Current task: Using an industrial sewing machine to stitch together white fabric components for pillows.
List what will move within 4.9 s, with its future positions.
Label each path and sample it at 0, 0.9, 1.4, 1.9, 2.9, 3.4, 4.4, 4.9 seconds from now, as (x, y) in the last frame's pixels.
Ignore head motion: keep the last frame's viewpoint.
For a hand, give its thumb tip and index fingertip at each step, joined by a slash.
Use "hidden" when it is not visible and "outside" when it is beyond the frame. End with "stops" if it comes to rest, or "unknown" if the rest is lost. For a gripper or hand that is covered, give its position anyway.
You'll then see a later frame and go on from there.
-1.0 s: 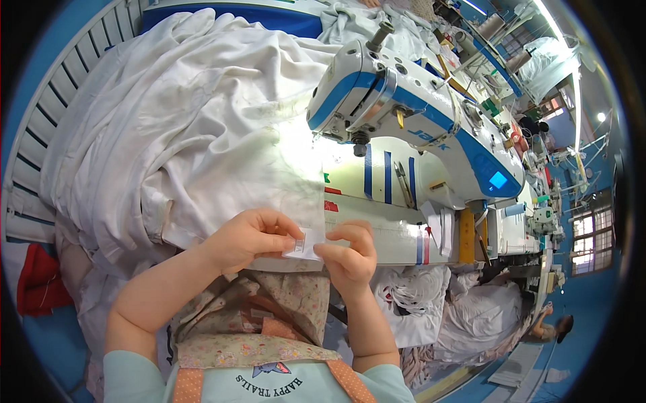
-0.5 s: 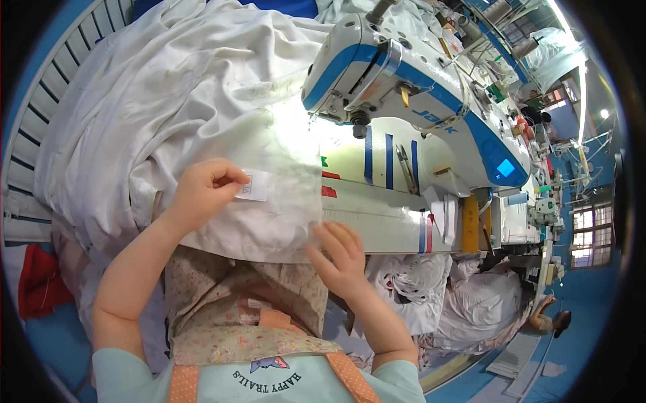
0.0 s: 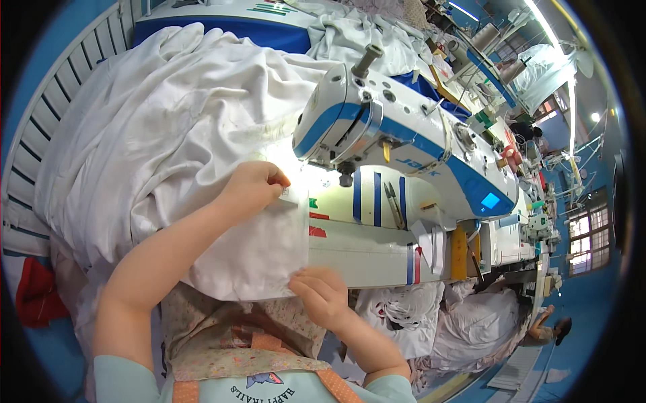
small white printed label: (290, 192) (296, 181) hidden hidden hidden hidden hidden hidden
large white fabric panel: (247, 212) (248, 207) (250, 190) (236, 179) (249, 153) (240, 145) (243, 136) (240, 131)
white ribbon loop: hidden hidden hidden hidden hidden hidden (449, 325) (233, 196)
left hand: (274, 188)/(280, 186) (273, 200)/(285, 195) (276, 179)/(285, 178) (282, 258)/(280, 243) (275, 227)/(283, 220) (267, 199)/(275, 195) (267, 197)/(276, 195) (274, 202)/(285, 193)
right hand: (299, 293)/(294, 281) (297, 297)/(291, 286) (297, 281)/(292, 266) (298, 251)/(297, 243) (306, 243)/(300, 227) (260, 333)/(255, 330) (455, 312)/(454, 312) (257, 181)/(256, 163)

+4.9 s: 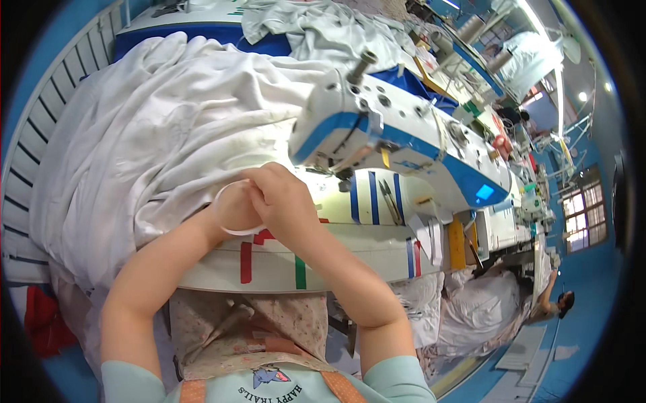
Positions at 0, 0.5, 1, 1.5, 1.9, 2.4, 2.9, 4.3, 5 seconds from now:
white ribbon loop: (232, 209) (254, 213) (272, 202) (264, 177) (268, 181) (261, 178) stops
left hand: (273, 209)/(282, 200) (273, 218)/(280, 211) (277, 217)/(280, 212) (274, 218)/(278, 212) (279, 220)/(286, 213) (277, 221)/(285, 212) (278, 220)/(287, 212) (276, 212)/(283, 205) (277, 206)/(283, 200)
right hand: (254, 191)/(252, 174) (299, 208)/(302, 199) (308, 202)/(304, 200) (330, 215)/(327, 198) (314, 223)/(314, 199) (317, 223)/(333, 213) (315, 223)/(325, 197) (307, 224)/(315, 205) (329, 197)/(327, 190)

